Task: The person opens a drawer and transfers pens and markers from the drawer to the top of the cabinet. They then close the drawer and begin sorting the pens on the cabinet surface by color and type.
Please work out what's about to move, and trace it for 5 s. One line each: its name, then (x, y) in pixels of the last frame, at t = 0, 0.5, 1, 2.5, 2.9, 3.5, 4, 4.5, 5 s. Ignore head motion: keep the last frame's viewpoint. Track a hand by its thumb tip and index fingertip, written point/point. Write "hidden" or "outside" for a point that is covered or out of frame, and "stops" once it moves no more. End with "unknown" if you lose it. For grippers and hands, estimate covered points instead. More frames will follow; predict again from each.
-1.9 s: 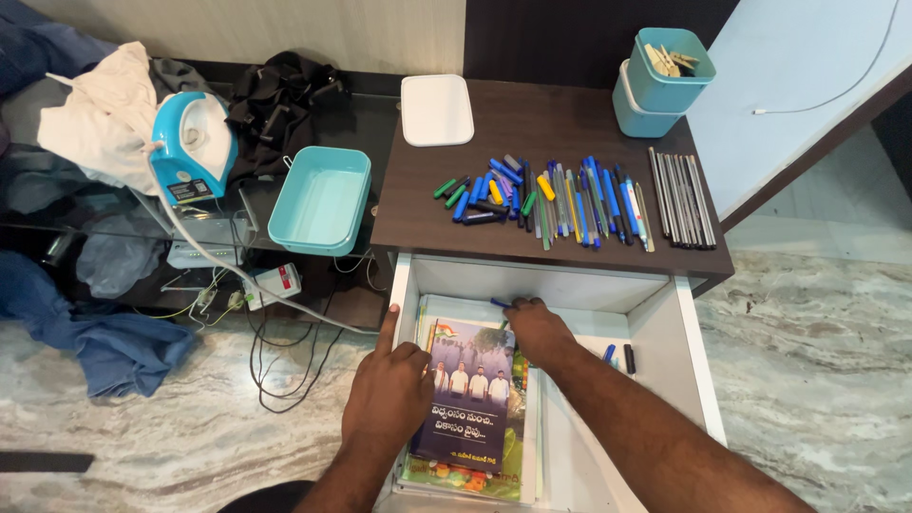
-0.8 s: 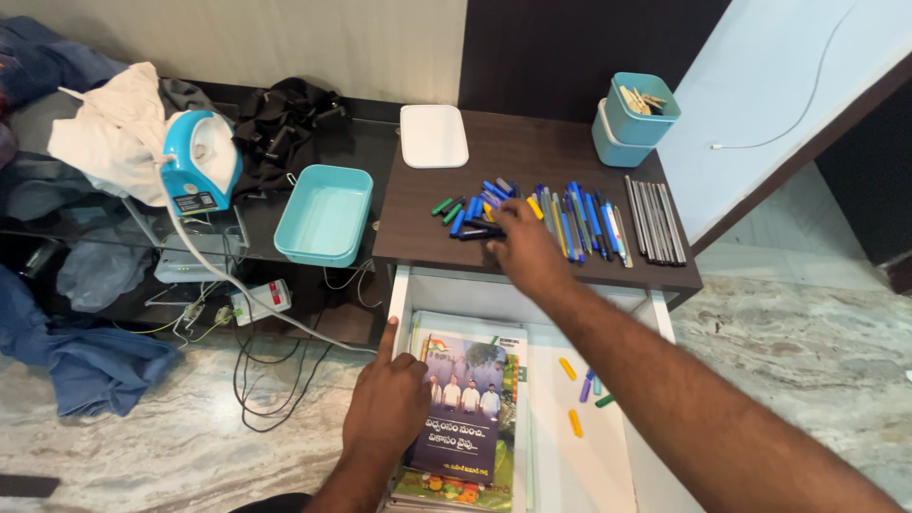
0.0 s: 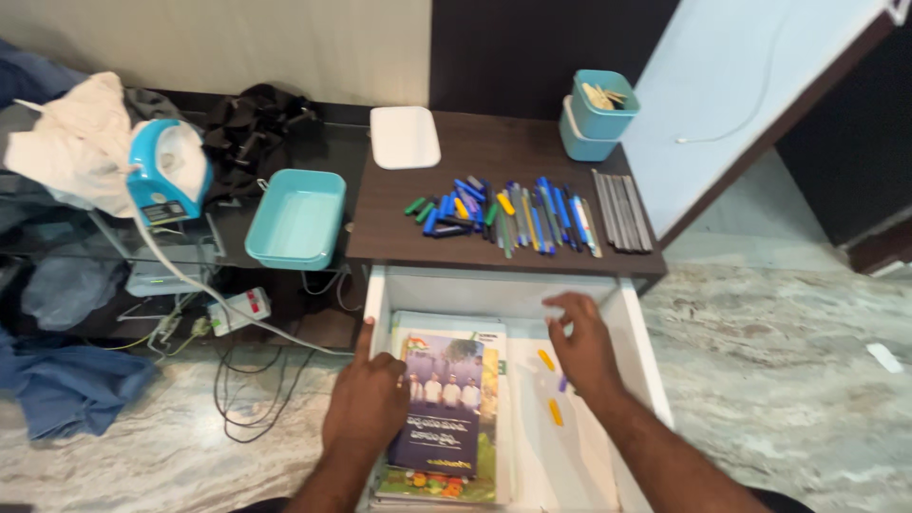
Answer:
black pen cap: (592, 356) (592, 356) (588, 352) hidden hidden (563, 349) (527, 228) hidden hidden
light blue pen cap: (578, 364) (578, 364) hidden hidden hidden (545, 362) (509, 231) (499, 204) (500, 202)
right hand: (548, 319)/(546, 299) (567, 407)/(571, 377) (565, 393)/(570, 356) (568, 414)/(568, 396) (569, 410)/(568, 393) (550, 370)/(546, 357) (519, 236)/(515, 223) (507, 206)/(501, 194) (521, 207)/(509, 196)

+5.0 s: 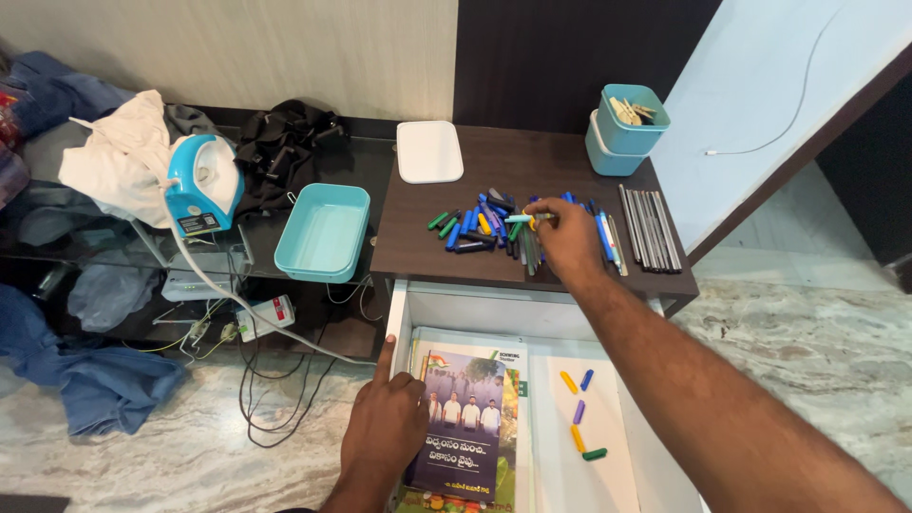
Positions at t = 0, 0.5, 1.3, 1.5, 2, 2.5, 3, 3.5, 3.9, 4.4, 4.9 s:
yellow pen cap: (577, 437) (577, 437) (577, 437) (577, 437) (577, 437) (577, 437) (565, 433) (558, 448) (558, 448) (550, 454) (563, 437)
right hand: (540, 224)/(529, 212) (586, 362)/(578, 349) (586, 441)/(589, 427) (584, 423)/(584, 410) (572, 424)/(564, 415) (560, 432)/(559, 404) (574, 435)/(563, 425) (576, 441)/(573, 437) (574, 437)/(570, 435) (560, 450)/(554, 446) (564, 440)/(563, 434)

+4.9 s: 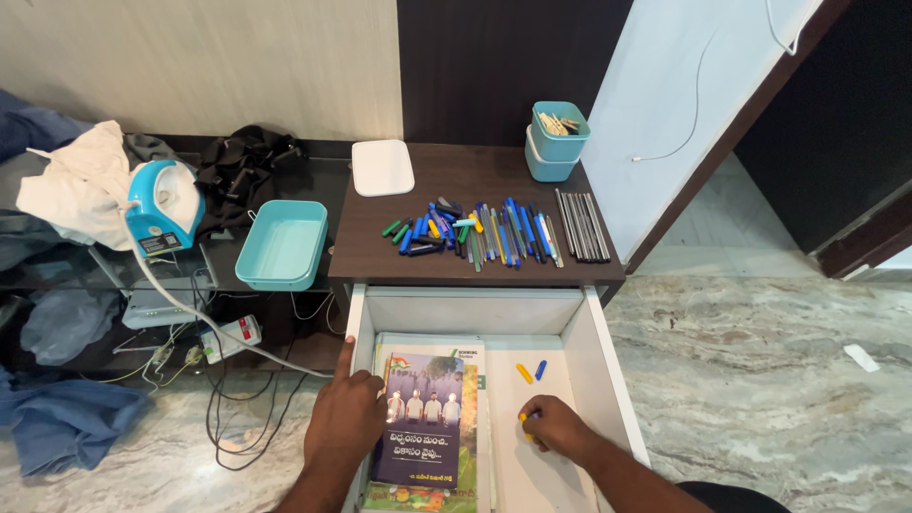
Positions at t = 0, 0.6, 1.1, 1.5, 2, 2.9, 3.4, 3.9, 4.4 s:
green pen cap: hidden (505, 309) (484, 222) (459, 220) hidden hidden hidden hidden hidden
purple pen cap: hidden (511, 313) (489, 222) (467, 214) (459, 216) stops
yellow pen cap: (524, 423) (499, 298) (478, 218) (454, 212) stops
yellow pen cap: (524, 373) (524, 373) (524, 373) (524, 373) (524, 373) (524, 373) (524, 387) (524, 401) (504, 361)
blue pen cap: (540, 369) (540, 369) (540, 369) (540, 369) (540, 369) (540, 369) (527, 369) (513, 369) (499, 368)
right hand: (525, 425)/(524, 421) (504, 293)/(497, 288) (490, 193)/(485, 208) (484, 182)/(481, 205) (498, 171)/(491, 186) (533, 392)/(538, 358) (518, 406)/(510, 390) (521, 410)/(522, 402) (506, 370)/(500, 365)

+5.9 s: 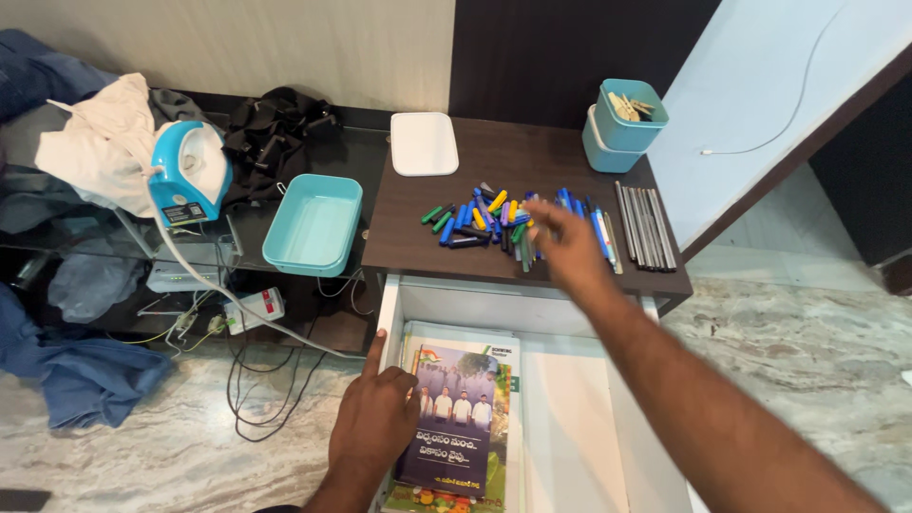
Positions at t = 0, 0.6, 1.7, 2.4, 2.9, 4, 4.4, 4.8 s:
stack of books and magazines: (455, 423) (455, 423) (455, 423) (455, 423) (460, 415) (501, 418) (503, 412) (551, 371)
left hand: (415, 394)/(413, 384) (414, 399)/(416, 381) outside/(435, 442) (454, 451)/(418, 421) (451, 425)/(414, 416) (463, 407)/(449, 402) (477, 414)/(469, 388) (503, 408)/(501, 368)
right hand: (532, 236)/(528, 209) (511, 507)/(499, 487) outside (525, 483)/(522, 442) (515, 423)/(524, 416) (533, 418)/(533, 416) (536, 433)/(531, 401) (571, 411)/(582, 376)

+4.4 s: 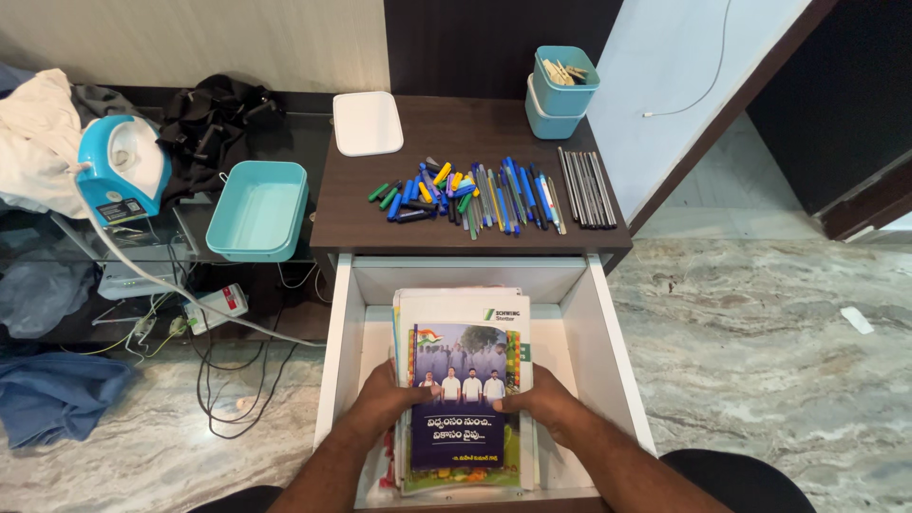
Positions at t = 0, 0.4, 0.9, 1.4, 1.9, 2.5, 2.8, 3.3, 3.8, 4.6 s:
stack of books and magazines: (465, 389) (506, 344) (503, 367) (494, 364) (495, 377) (474, 363) (468, 382) (442, 390) (422, 399) (417, 410)
left hand: (437, 393)/(430, 369) (459, 383)/(455, 345) (456, 399)/(457, 355) (449, 388)/(447, 354) (449, 398)/(446, 362) (444, 387)/(435, 373) (442, 387)/(435, 374) (412, 387)/(380, 363) (416, 388)/(392, 343) (438, 476)/(424, 410)
right hand: (498, 406)/(493, 377) (529, 381)/(540, 347) (525, 387)/(542, 334) (526, 379)/(529, 357) (516, 406)/(518, 372) (513, 388)/(516, 378) (512, 396)/(514, 384) (495, 426)/(508, 389) (468, 447)/(468, 412) (523, 481)/(503, 431)

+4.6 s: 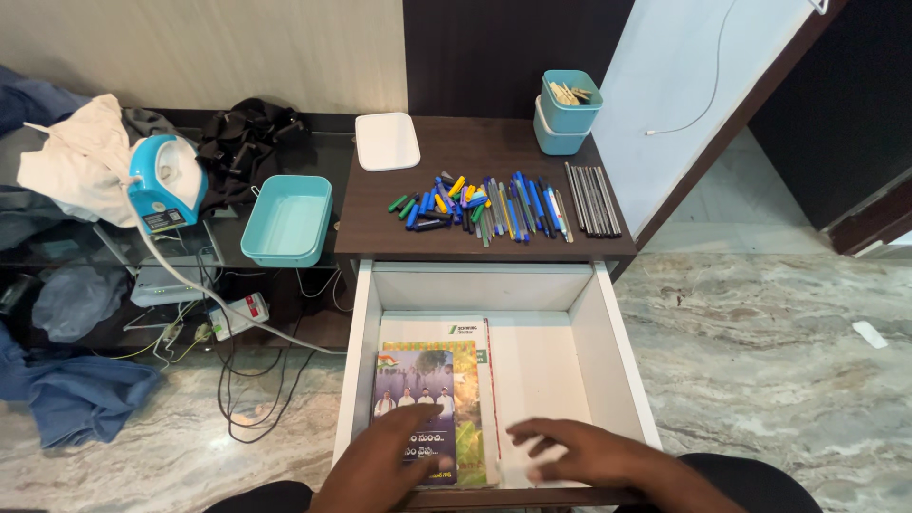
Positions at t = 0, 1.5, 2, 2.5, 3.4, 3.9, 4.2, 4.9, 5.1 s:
white drawer with brown front: (492, 382) (486, 293) (483, 285) stops
left hand: (451, 464)/(438, 404) (373, 311)/(360, 265) (375, 285)/(353, 238) (366, 276)/(350, 244) (372, 274)/(354, 245) (355, 244)/(334, 222) stops
right hand: (532, 474)/(512, 429) (578, 320)/(628, 248) (581, 296)/(621, 238) (586, 285)/(619, 242) (597, 273)/(621, 247) (618, 247)/(623, 244) (625, 252)/(611, 254) stops

